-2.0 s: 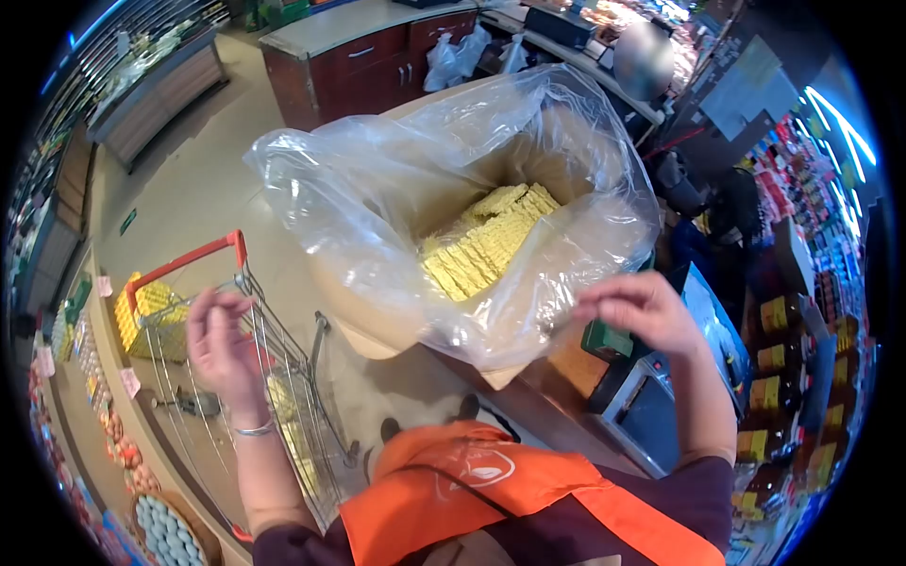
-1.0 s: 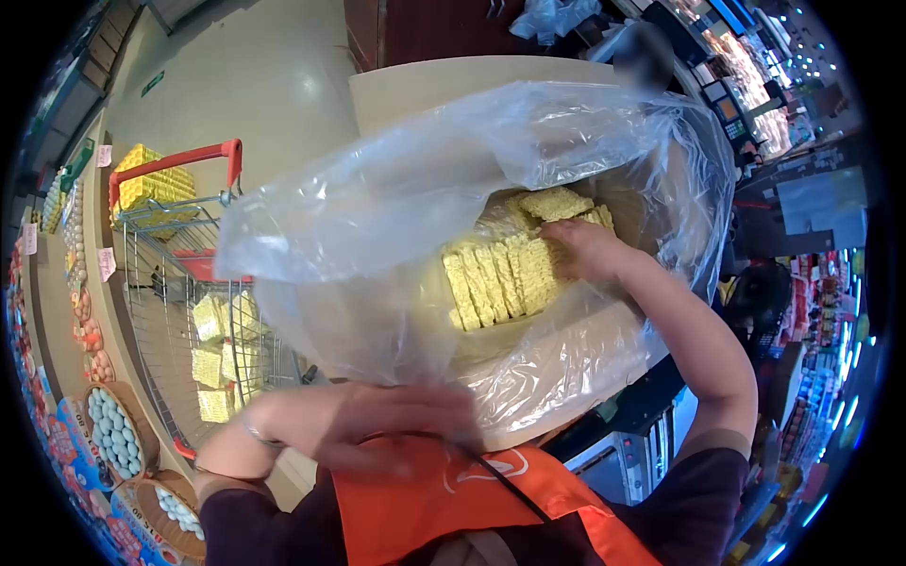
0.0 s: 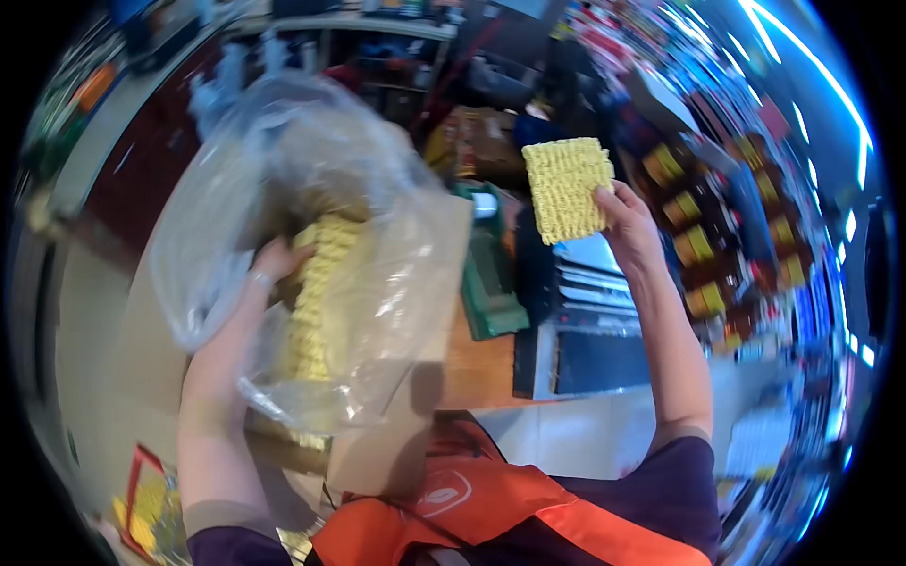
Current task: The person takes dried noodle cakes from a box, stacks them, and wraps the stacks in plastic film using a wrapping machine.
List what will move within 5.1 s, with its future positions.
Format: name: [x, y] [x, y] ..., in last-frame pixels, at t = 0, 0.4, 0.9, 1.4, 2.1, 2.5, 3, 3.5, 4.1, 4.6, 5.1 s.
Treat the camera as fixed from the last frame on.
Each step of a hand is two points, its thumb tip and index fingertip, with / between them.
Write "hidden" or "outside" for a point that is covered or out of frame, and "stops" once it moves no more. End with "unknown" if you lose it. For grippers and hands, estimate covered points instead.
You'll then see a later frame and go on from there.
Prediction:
dried noodle cake: [569, 188] [632, 248] [608, 257] [608, 257] [614, 272] [645, 282] [671, 285] hidden hidden hidden hidden
dried noodle cake: [303, 243] [290, 262] [203, 248] [680, 221] [635, 250] [657, 263] [670, 276] hidden hidden hidden hidden
stack of dried noodle cakes: hidden hidden hidden hidden hidden hidden hidden [294, 276] [308, 269] [314, 269] [303, 268]
black and yellow utility knife: hidden hidden [634, 272] [652, 260] [663, 273] hidden hidden hidden hidden hidden hidden
clear plastic box liner: [304, 248] [304, 248] [304, 248] [304, 248] [304, 248] [304, 248] [304, 248] [255, 346] [249, 352] [260, 349] [267, 345]
left hand: [315, 248]/[284, 248] [286, 270]/[280, 235] [199, 255]/[185, 223] [631, 228]/[651, 210] [588, 242]/[575, 232] [620, 271]/[611, 260] [658, 282]/[647, 259] [378, 434]/[339, 375] [354, 435]/[324, 389] stops
right hand: [600, 190]/[592, 181] [653, 242]/[646, 239] [616, 247]/[612, 237] [652, 265]/[652, 254] [627, 262]/[622, 251] [644, 268]/[638, 262] [654, 251]/[650, 241] [410, 237]/[382, 224] [325, 270]/[322, 234] [331, 274]/[319, 233] [324, 265]/[310, 227]

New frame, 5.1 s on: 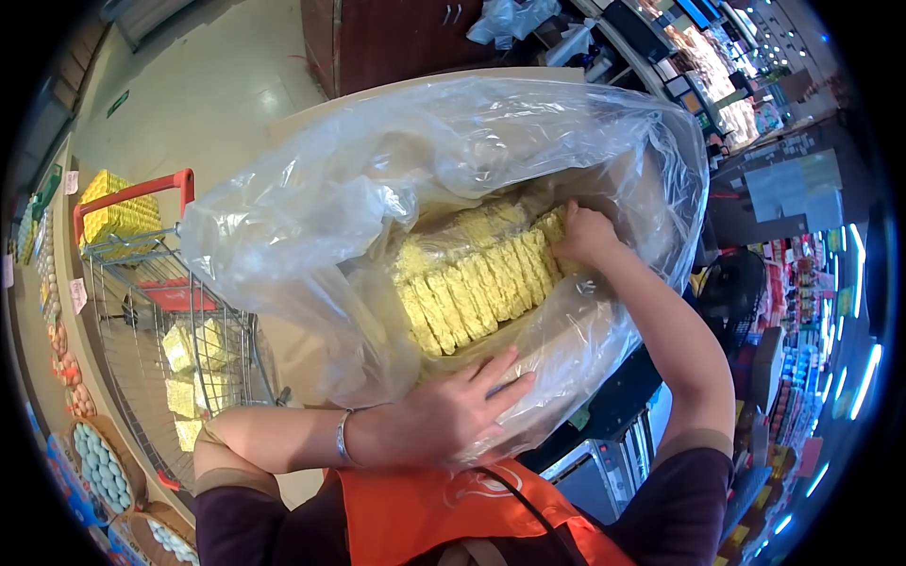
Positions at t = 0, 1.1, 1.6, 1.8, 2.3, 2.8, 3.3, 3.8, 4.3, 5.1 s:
stack of dried noodle cakes: [555, 238] [374, 134] [354, 138] [354, 139] [348, 144] [363, 138] [360, 134] [328, 139] [545, 296] [693, 465]
broken noodle pieces: hidden hidden hidden hidden hidden hidden hidden [692, 283] [709, 468] [698, 483]
clear plastic box liner: [460, 255] [635, 326] stops
left hand: [496, 429]/[530, 375] [313, 155]/[334, 122] [314, 148]/[332, 121] [301, 150]/[337, 126] [302, 153]/[341, 129] [308, 146]/[338, 124] [310, 150]/[335, 124] [281, 152]/[292, 135] [530, 389]/[561, 351] [701, 473]/[698, 443]
right hand: [558, 248]/[574, 207] [508, 218]/[500, 218] [448, 245]/[440, 235] [452, 247]/[445, 234] [431, 265]/[392, 244] [424, 263]/[407, 267] [426, 253]/[419, 251] [617, 268]/[598, 256] [696, 458]/[695, 453] [684, 475]/[688, 468]

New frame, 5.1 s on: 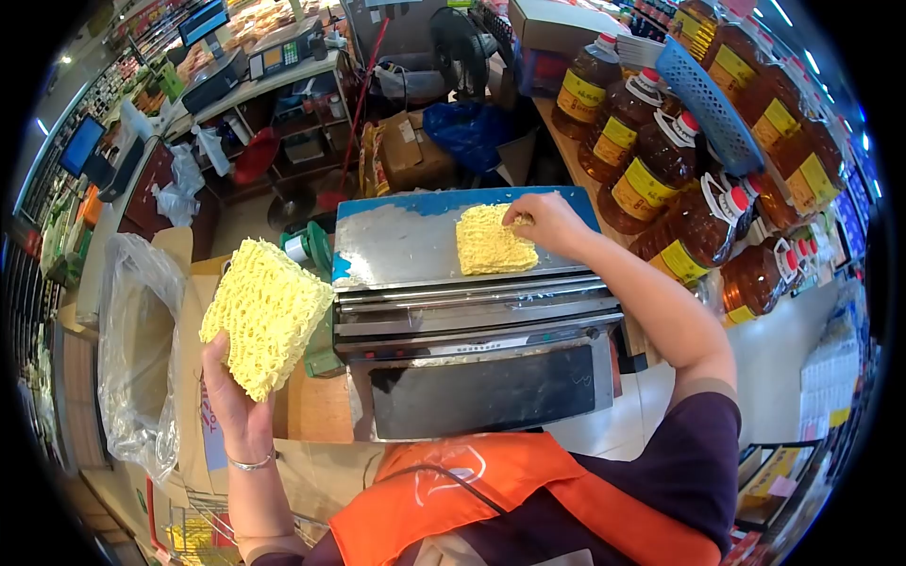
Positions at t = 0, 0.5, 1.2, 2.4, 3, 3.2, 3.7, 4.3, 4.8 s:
stack of dried noodle cakes: [266, 314] [272, 301] hidden [287, 292] [280, 299] [287, 296] stops
broken noodle pieces: [510, 222] [506, 218] [473, 222] [469, 213] [472, 219] [472, 219] [488, 218] [482, 212] [482, 212]
left hand: [218, 334]/[234, 303] [227, 315]/[243, 288] unknown
right hand: [519, 231]/[509, 221] [509, 226]/[504, 222] [469, 230]/[461, 221] [471, 219]/[467, 212] [475, 212]/[467, 211] [510, 209]/[507, 209] [496, 229]/[495, 224] [506, 272]/[465, 198] [503, 270]/[461, 201]

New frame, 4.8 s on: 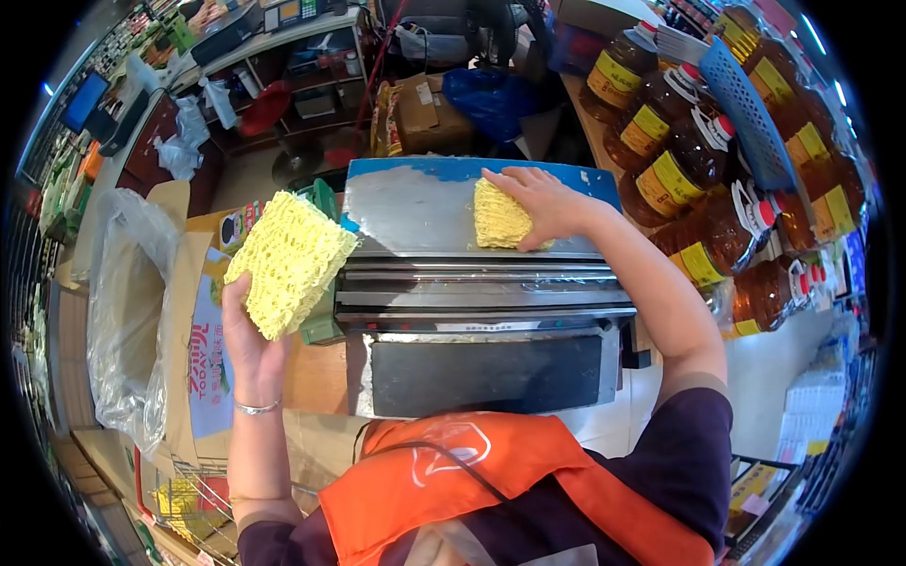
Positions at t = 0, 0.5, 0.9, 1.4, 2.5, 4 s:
stack of dried noodle cakes: [290, 262] [278, 265] [354, 227] [529, 183] [523, 194] hidden
clear plastic box liner: [134, 314] [134, 314] [134, 314] [134, 314] [134, 314] [139, 366]
left hand: [243, 272]/[263, 246] [234, 277]/[252, 250] [305, 230]/[317, 206] [493, 154]/[495, 160] [471, 159]/[494, 176] [169, 420]/[151, 400]
right hand: [525, 250]/[488, 170] [576, 238]/[579, 226] [571, 217]/[569, 217] [575, 182]/[558, 174] [574, 185]/[555, 183] [167, 324]/[169, 318]

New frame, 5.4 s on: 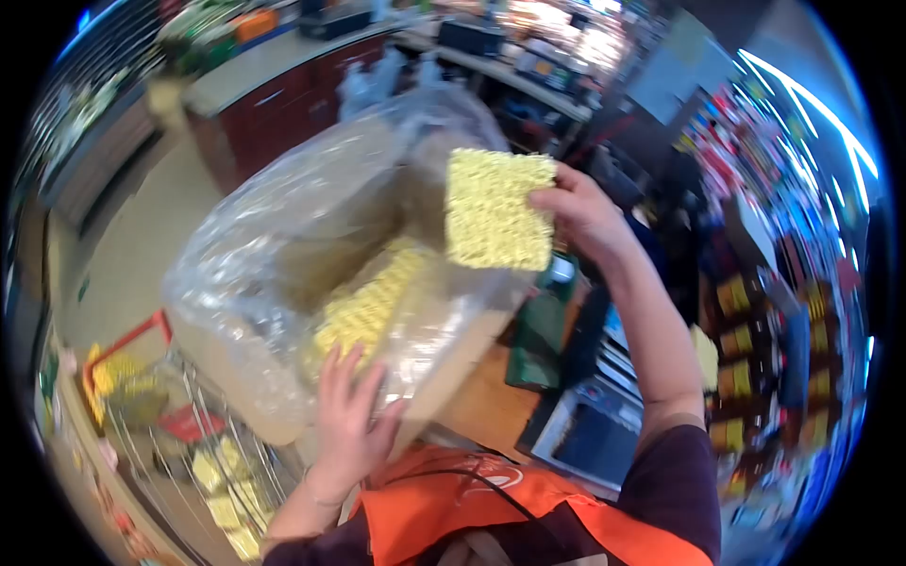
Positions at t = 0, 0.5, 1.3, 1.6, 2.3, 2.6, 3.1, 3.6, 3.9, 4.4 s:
dried noodle cake: [500, 209] [684, 380] [705, 351] stops
clear plastic wrapping film: hidden hidden hidden hidden [686, 405] [682, 402] [743, 401] [721, 329] [680, 350] [703, 362]
left hand: [395, 402]/[373, 358] [681, 377]/[678, 377] [711, 349]/[700, 348] [707, 336]/[697, 324] [647, 383]/[667, 380] [651, 377]/[655, 378] [712, 356]/[715, 359] [730, 252]/[721, 249] [667, 310]/[657, 314] [728, 325]/[707, 322]
right hand: [525, 193]/[512, 172] [685, 411]/[697, 398] [724, 370]/[722, 359] [726, 390]/[732, 375] [710, 428]/[714, 418] [706, 418]/[707, 418] [769, 416]/[771, 416] [762, 321]/[762, 315] [708, 357]/[705, 351] [740, 340]/[727, 336]

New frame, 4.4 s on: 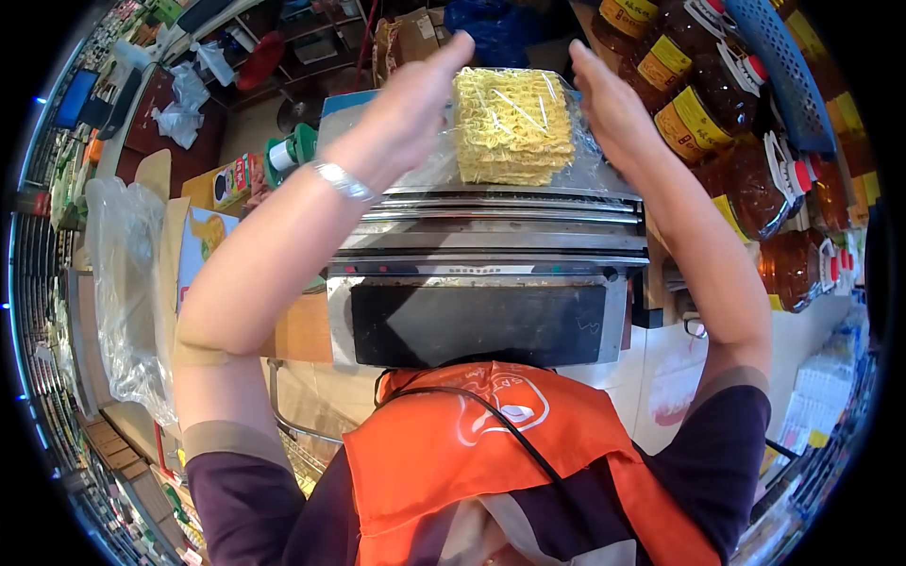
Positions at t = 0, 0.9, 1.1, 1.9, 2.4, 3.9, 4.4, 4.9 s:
stack of dried noodle cakes: [512, 144] [531, 160] [526, 272] [510, 343] [517, 337] [490, 329] [489, 330] [493, 320]
clear plastic wrapping film: [510, 130] [532, 171] [533, 274] [550, 317] [559, 305] [469, 287] [453, 309] [481, 301]
left hand: [466, 44]/[459, 64] [493, 106]/[520, 127] [486, 242]/[511, 241] [480, 334]/[514, 296] [522, 384]/[524, 313] [433, 302]/[424, 277] [398, 343]/[392, 355] [471, 333]/[454, 330]
right hand: [577, 47]/[569, 57] [589, 115]/[553, 114] [606, 248]/[578, 211] [574, 318]/[571, 285] [566, 349]/[568, 346] [507, 385]/[485, 354] [511, 385]/[483, 355] [497, 370]/[490, 332]

